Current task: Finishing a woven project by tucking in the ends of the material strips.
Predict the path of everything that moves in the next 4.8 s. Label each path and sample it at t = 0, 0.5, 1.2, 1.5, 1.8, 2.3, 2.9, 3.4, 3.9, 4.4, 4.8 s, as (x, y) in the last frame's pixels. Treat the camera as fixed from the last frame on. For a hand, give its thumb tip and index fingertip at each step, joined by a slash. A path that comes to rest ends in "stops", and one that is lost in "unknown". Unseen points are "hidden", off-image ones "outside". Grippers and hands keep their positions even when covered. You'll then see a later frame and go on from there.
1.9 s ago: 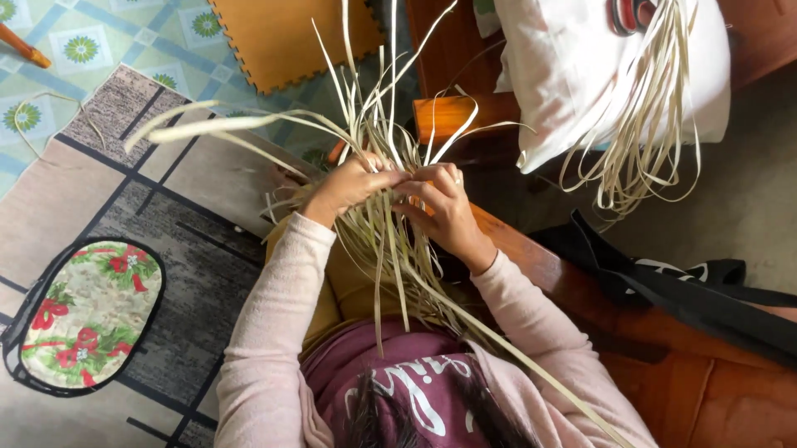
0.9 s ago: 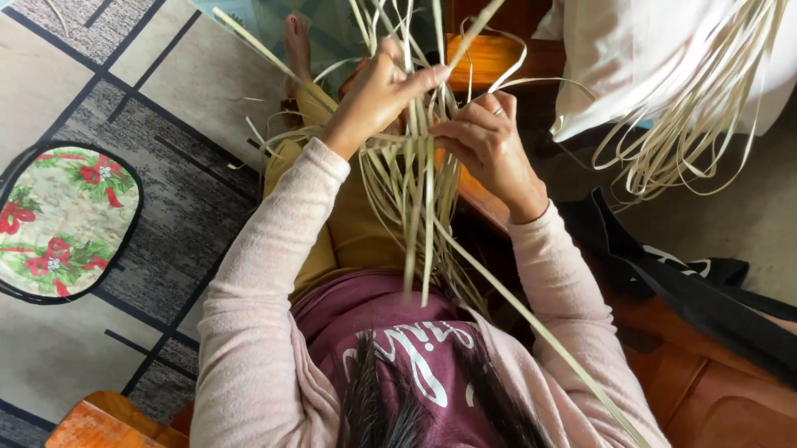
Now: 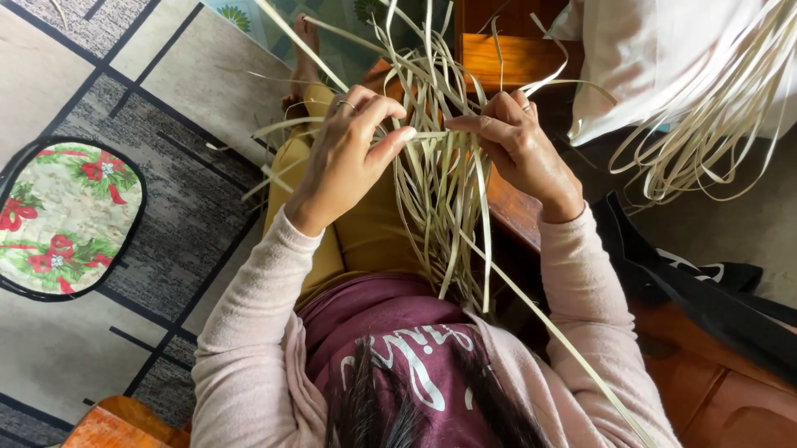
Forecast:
partly woven palm-strip piece: (448, 134) (451, 138) (455, 132) (462, 125) (473, 121) (480, 146) (488, 127) (492, 125) (497, 128) (499, 126) (499, 140)
left hand: (408, 131)/(397, 121) (407, 145)/(400, 131) (407, 147)/(408, 145) (413, 145)/(419, 142) (423, 137)/(424, 132) (440, 133)/(443, 124) (439, 129)/(444, 133) (439, 126)/(451, 125) (448, 133)/(451, 131) (455, 139)/(454, 137) (461, 139)/(462, 140)
right hand: (474, 133)/(449, 123) (478, 128)/(449, 123) (479, 128)/(454, 121) (489, 119)/(460, 113) (495, 112)/(468, 106) (439, 112)/(456, 109) (445, 159)/(455, 168) (450, 163)/(456, 166) (457, 167)/(456, 167) (468, 156)/(471, 160) (557, 101)/(538, 109)

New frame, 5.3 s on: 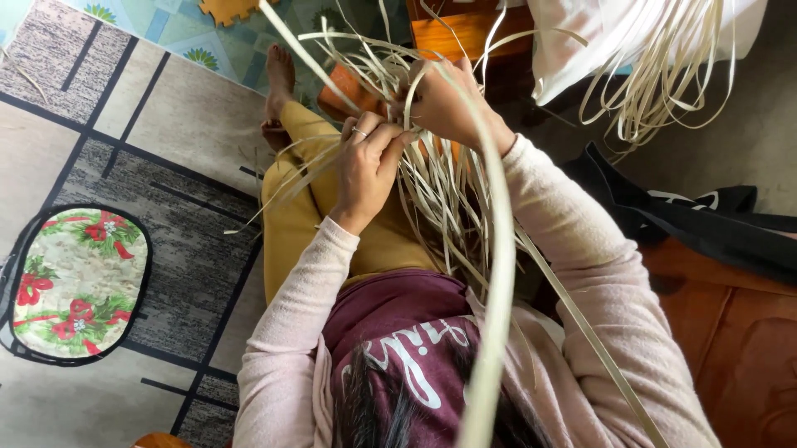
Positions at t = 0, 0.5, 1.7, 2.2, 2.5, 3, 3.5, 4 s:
partly woven palm-strip piece: (433, 142) (423, 132) (442, 135) (438, 144) (440, 139) (430, 140) (429, 109) (428, 128)
left hand: (410, 136)/(406, 136) (402, 123)/(397, 125) (410, 136)/(407, 133) (415, 140)/(409, 139) (416, 139)/(408, 136) (409, 128)/(401, 121) (395, 122)/(395, 126) (410, 116)/(411, 126)
right hand: (400, 110)/(407, 104) (421, 112)/(427, 112) (444, 53)/(424, 65) (421, 125)/(416, 113) (421, 108)/(425, 117) (412, 116)/(420, 113) (411, 147)/(411, 151) (420, 116)/(411, 114)

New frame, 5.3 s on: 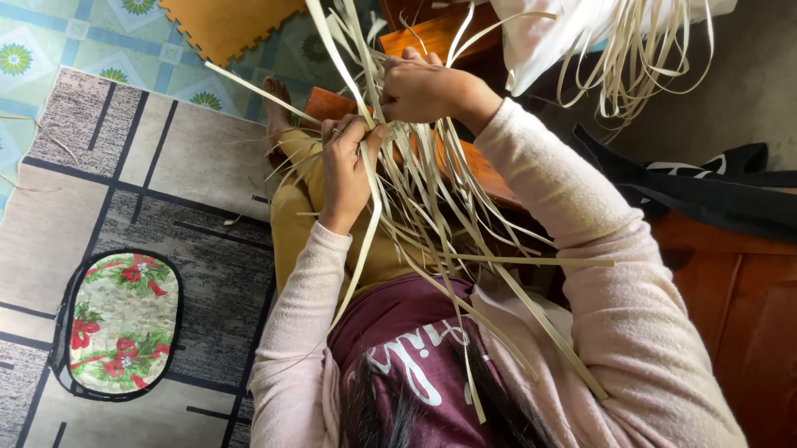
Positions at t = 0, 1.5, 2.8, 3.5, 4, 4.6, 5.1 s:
partly woven palm-strip piece: (413, 131) (407, 142) (390, 138) (384, 128) (369, 130) (386, 127) (398, 110)
left hand: (386, 132)/(375, 141) (386, 128)/(383, 124) (362, 149)/(353, 121) (348, 142)/(352, 130) (337, 141)/(343, 134) (342, 138)/(351, 131) (351, 139)/(333, 125)
right hand: (387, 109)/(402, 112) (383, 110)/(377, 109) (334, 98)/(316, 92) (409, 200)/(382, 205) (355, 198)/(333, 206) (374, 156)/(356, 152) (377, 155)/(367, 141)

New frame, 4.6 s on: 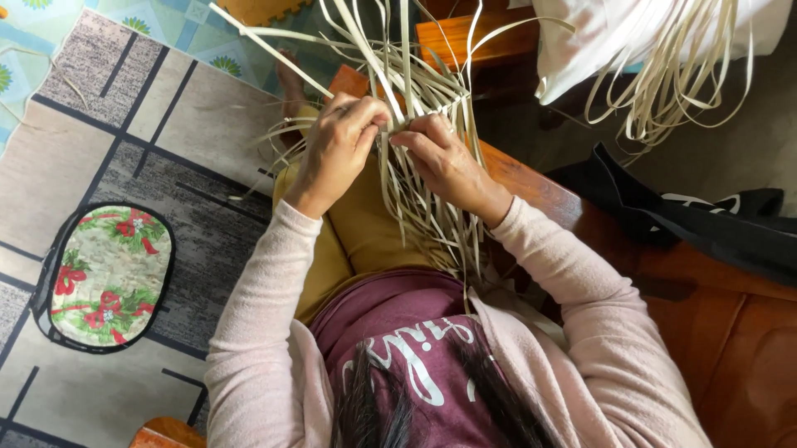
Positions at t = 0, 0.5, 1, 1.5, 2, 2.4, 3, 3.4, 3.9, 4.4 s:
partly woven palm-strip piece: (427, 119) (432, 106) (427, 109) (418, 137) (415, 88) (441, 118) (419, 123) stops
left hand: (379, 125)/(390, 119) (390, 127)/(375, 110) (375, 135)/(382, 123) (316, 97)/(325, 55) (377, 137)/(379, 119) (399, 152)/(392, 141) (340, 144)/(324, 111) (362, 145)/(365, 132) (372, 148)/(377, 132) (455, 151)/(471, 145)
right hand: (409, 147)/(393, 140) (419, 146)/(410, 130) (391, 140)/(404, 145) (379, 155)/(385, 160) (385, 128)/(396, 122) (477, 121)/(514, 72) (713, 141)/(717, 137) (645, 144)/(666, 126) (647, 134)/(648, 125) (642, 109)/(635, 103)

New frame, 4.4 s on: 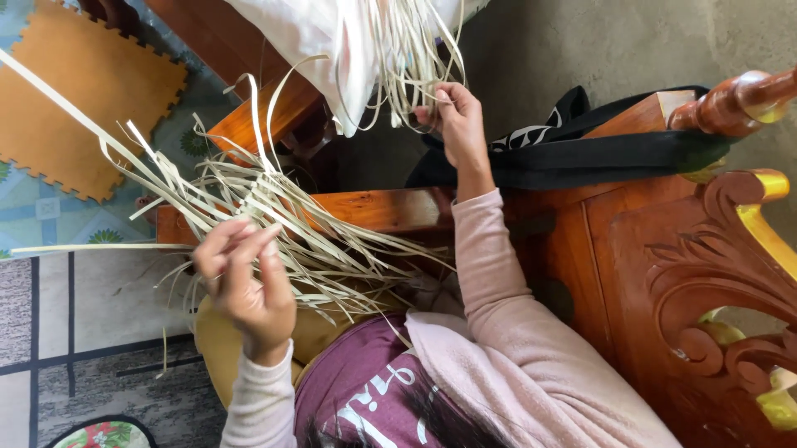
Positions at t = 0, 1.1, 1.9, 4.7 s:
long single palm strip: hidden hidden (394, 101) (313, 392)
left hand: (268, 238)/(274, 228) (420, 132)/(420, 116) (406, 132)/(399, 134) outside
right hand: (440, 91)/(432, 89) (457, 90)/(475, 58) (425, 81)/(414, 86) (426, 86)/(417, 90)

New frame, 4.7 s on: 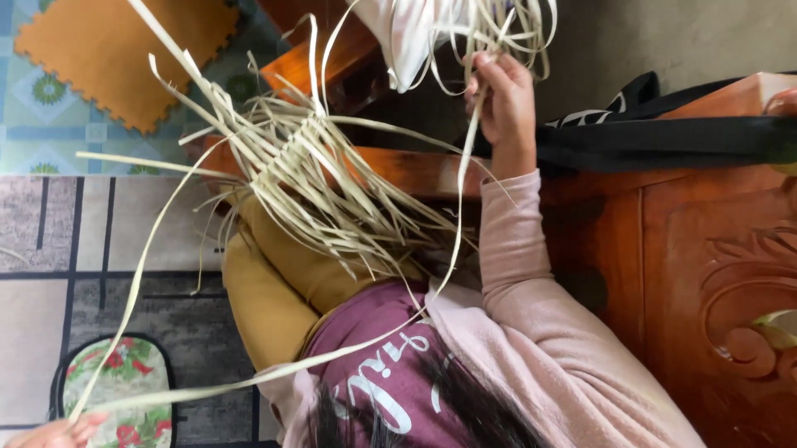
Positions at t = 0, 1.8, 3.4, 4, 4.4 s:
long single palm strip: (330, 356) (290, 217) (312, 234) (285, 218) (266, 223)
right hand: (482, 58)/(471, 61) outside outside outside outside

